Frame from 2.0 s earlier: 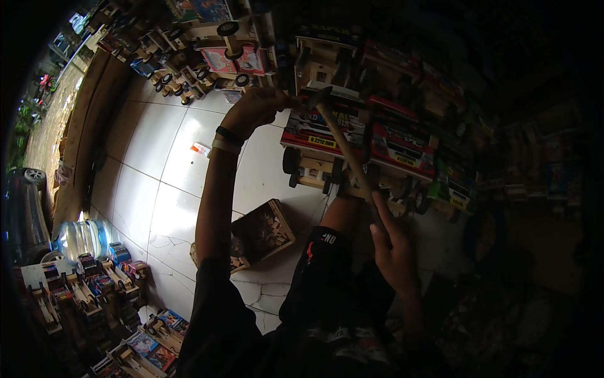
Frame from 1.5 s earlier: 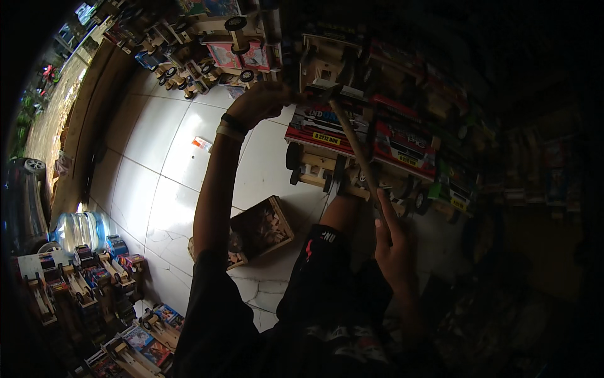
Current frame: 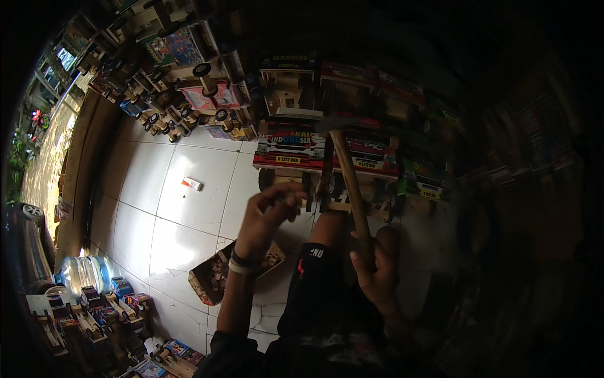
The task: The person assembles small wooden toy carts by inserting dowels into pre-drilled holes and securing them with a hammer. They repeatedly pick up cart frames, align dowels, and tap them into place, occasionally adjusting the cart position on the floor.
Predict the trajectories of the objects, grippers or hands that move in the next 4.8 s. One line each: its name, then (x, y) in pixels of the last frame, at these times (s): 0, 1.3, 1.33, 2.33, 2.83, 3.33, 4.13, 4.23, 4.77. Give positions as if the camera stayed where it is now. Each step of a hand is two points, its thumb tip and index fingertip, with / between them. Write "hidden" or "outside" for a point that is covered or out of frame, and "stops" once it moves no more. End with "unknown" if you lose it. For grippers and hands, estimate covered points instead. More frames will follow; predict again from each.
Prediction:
wooden-handled hammer: (352, 189) (393, 195) (396, 193) (404, 204) (379, 189) (374, 189) (378, 182) (372, 190) (379, 181)
left hand: (292, 198)/(299, 191) (366, 259)/(371, 251) (365, 255)/(369, 248) (322, 125)/(325, 122) (327, 127)/(329, 121) (325, 128)/(328, 122) (321, 125)/(323, 121) (323, 125)/(325, 121) (328, 127)/(326, 122)
right hand: (355, 253)/(358, 237) (370, 256)/(361, 261) (373, 255)/(363, 259) (388, 261)/(383, 260) (385, 252)/(392, 226) (383, 249)/(388, 220) (395, 248)/(398, 223) stops

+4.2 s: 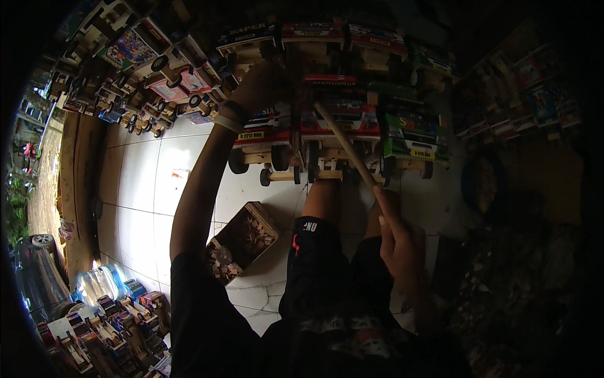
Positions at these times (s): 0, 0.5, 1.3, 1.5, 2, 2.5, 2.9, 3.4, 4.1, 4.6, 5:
wooden-handled hammer: (354, 156) (359, 145) (367, 138) (374, 148) (421, 205) (403, 191) (400, 162) (416, 150) (386, 160) (356, 145) (357, 148)
small flat wooden piece: hidden hidden hidden hidden (232, 210) (267, 165) (341, 182) hidden hidden hidden hidden
left hand: (293, 91)/(295, 86) (297, 92)/(296, 87) (299, 88)/(299, 88) (301, 85)/(303, 82) (221, 196)/(215, 195) (262, 176)/(264, 156) (345, 190)/(347, 173) (299, 92)/(303, 86) (291, 89)/(292, 85) (296, 90)/(293, 84) (296, 87)/(294, 83)
right hand: (386, 218)/(384, 188) (390, 216)/(387, 188) (405, 214)/(398, 178) (405, 223)/(404, 187) (412, 268)/(422, 244) (402, 264)/(412, 233) (374, 248)/(381, 227) (389, 230)/(388, 217) (386, 235)/(389, 210) (378, 220)/(379, 189) (382, 216)/(380, 186)

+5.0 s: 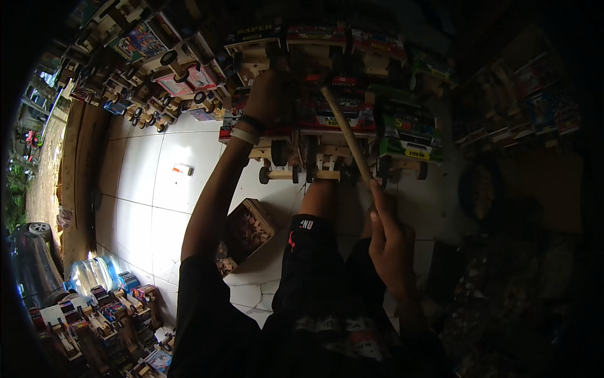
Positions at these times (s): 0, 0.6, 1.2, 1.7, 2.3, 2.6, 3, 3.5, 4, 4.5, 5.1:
wooden-handled hammer: (354, 146) (363, 131) (356, 141) (369, 140) (363, 145) (374, 125) (377, 123) (386, 139) (407, 188) (371, 166) (381, 166)
left hand: (298, 87)/(296, 83) (304, 87)/(301, 86) (305, 86)/(302, 82) (306, 87)/(302, 84) (311, 87)/(304, 87) (312, 86)/(303, 86) (310, 87)/(304, 84) (307, 86)/(304, 83) (273, 178)/(263, 162) (375, 259)/(361, 194) (352, 238)/(360, 229)
right hand: (376, 213)/(375, 183) (399, 203)/(390, 162) (394, 205)/(385, 169) (397, 206)/(392, 175) (402, 206)/(392, 168) (404, 204)/(398, 164) (402, 200)/(402, 162) (407, 208)/(408, 174) (406, 258)/(414, 230) (359, 250)/(362, 243) (362, 246)/(362, 242)

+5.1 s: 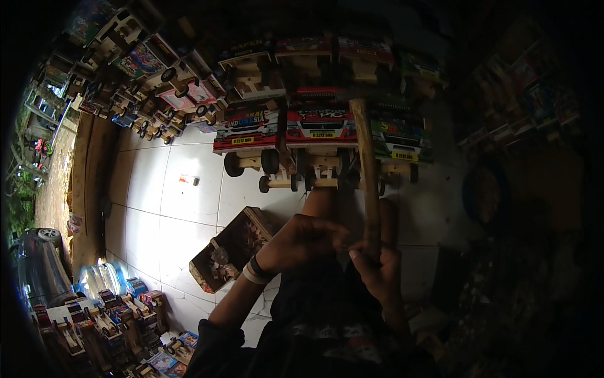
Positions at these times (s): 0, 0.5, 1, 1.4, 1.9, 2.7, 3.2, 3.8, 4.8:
wooden-handled hammer: (369, 170) (392, 163) (365, 162) (330, 156) (343, 148) (347, 146) (337, 142) (344, 138) (408, 276)
left hand: (339, 242)/(348, 234) (282, 101)/(290, 95) (289, 107)/(299, 101) (291, 107)/(300, 100) (293, 107)/(301, 102) (295, 106)/(301, 102) (297, 106)/(301, 104) (296, 106)/(299, 100) (248, 80)/(255, 65)
right hand: (352, 251)/(352, 247) (370, 242)/(371, 226) (367, 241)/(366, 224) (368, 226)/(364, 194) (376, 218)/(372, 185) (388, 216)/(380, 184) (383, 212)/(378, 177) (379, 214)/(376, 179) (383, 296)/(385, 299)

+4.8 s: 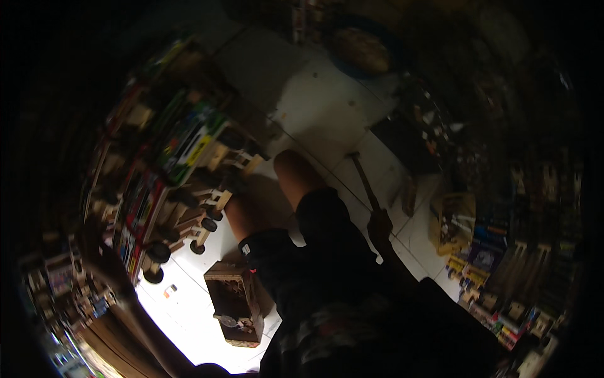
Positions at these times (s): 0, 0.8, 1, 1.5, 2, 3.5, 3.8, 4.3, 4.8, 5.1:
wooden-handled hammer: (366, 184) (355, 176) stops
white-handled pliers: hidden hidden hidden hidden hidden (386, 225) (354, 216) (310, 261) stops
small flat wooden piece: hidden hidden hidden hidden hidden hidden (227, 232) (236, 267) (240, 275) (245, 277)
left hand: (93, 236)/(89, 218) (198, 266)/(190, 253) (220, 245)/(210, 228) (227, 246)/(220, 237) (240, 244)/(238, 244) (242, 235)/(237, 235) (227, 237)/(230, 234) (247, 271)/(236, 263) (253, 280)/(241, 273) (255, 282)/(241, 274)
right hand: (372, 213)/(376, 213) (446, 220)/(454, 216) (448, 225)/(455, 216) (446, 226)/(449, 218) (456, 212)/(459, 203) (381, 230)/(377, 213) (348, 230)/(343, 213) (314, 271)/(293, 248) stops

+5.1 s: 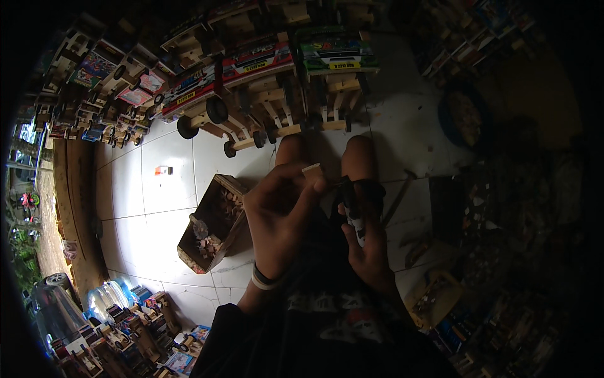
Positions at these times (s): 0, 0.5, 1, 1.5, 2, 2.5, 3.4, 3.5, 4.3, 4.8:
white-handled pliers: (354, 216) (354, 218) (353, 224) (350, 223) (352, 227) (344, 246) (351, 245) stops
small flat wooden piece: (313, 173) (315, 178) (319, 178) (321, 177) (319, 181) (313, 179) (343, 190) (343, 191) (351, 195) (350, 197)
left hand: (319, 184)/(311, 169) (323, 189)/(317, 180) (323, 188)/(314, 176) (325, 189)/(315, 174) (335, 190)/(323, 172) (327, 195)/(324, 178) (336, 198)/(338, 188) (336, 198)/(338, 189) (339, 203)/(345, 189) (336, 202)/(344, 190)
right hand: (345, 224)/(354, 189) (342, 223)/(347, 196) (339, 228)/(340, 205) (340, 229)/(344, 194) (340, 230)/(342, 205) (336, 259)/(317, 230) (343, 264)/(339, 229) (343, 264)/(338, 231) (342, 265)/(335, 226) (341, 265)/(330, 245)

